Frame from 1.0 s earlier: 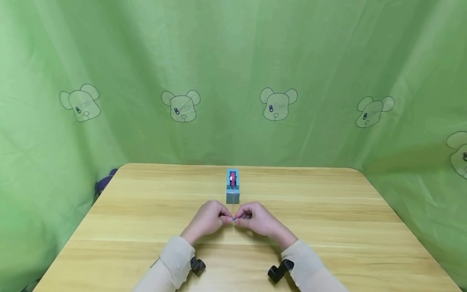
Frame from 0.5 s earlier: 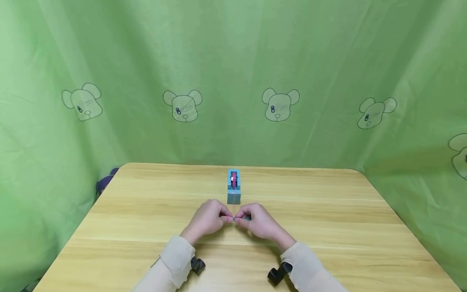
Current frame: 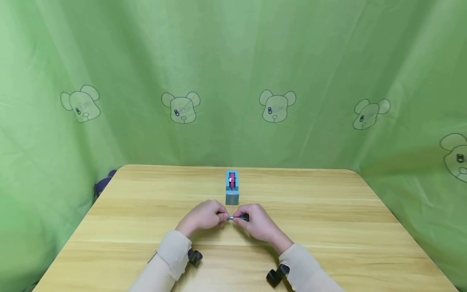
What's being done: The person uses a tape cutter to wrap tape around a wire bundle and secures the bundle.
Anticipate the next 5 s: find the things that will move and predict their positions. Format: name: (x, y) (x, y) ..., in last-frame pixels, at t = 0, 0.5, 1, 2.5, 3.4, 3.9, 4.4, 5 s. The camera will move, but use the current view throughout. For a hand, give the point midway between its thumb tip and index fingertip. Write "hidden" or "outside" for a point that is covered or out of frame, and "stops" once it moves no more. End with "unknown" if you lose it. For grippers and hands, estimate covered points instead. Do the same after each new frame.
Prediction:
green wire bundle: (232, 218) (232, 218) (233, 217) (233, 214) (235, 212) stops
left hand: (239, 218) (240, 218) (242, 215) (242, 214) (241, 215) (241, 213) stops
right hand: (245, 219) (245, 217) (246, 218) (247, 215) (246, 211) stops

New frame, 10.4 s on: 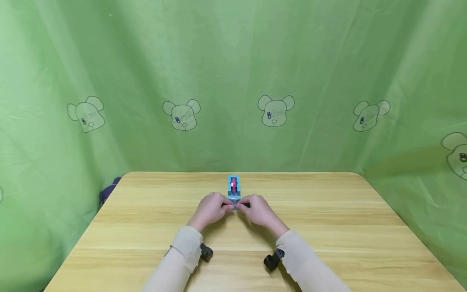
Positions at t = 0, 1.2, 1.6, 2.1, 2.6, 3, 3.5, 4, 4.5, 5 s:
left hand: (245, 206) (245, 204) (244, 202) (242, 196) (244, 191) (244, 192) stops

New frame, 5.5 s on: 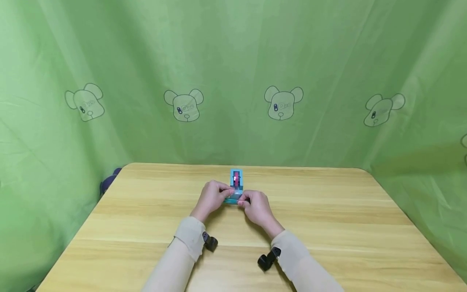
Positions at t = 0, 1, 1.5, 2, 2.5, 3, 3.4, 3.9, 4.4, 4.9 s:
green wire bundle: (236, 201) (237, 202) (238, 203) (236, 203) (238, 200) (239, 198) (241, 195) (240, 194) (242, 191) (243, 186)

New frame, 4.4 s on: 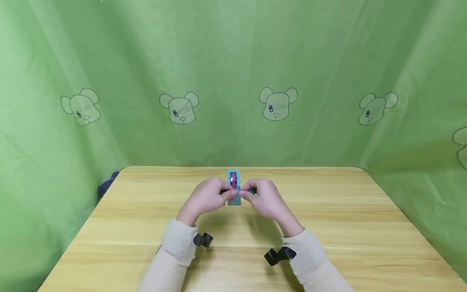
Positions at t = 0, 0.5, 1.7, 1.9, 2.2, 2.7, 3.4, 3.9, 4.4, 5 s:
green wire bundle: (238, 191) (238, 186) (239, 179) (239, 179) (239, 180) (238, 180) stops
left hand: (247, 196) (246, 189) (247, 179) (247, 180) (246, 181) (247, 180) (243, 183) (245, 181) stops
right hand: (251, 193) (250, 185) (250, 177) (251, 177) (251, 181) (248, 180) stops

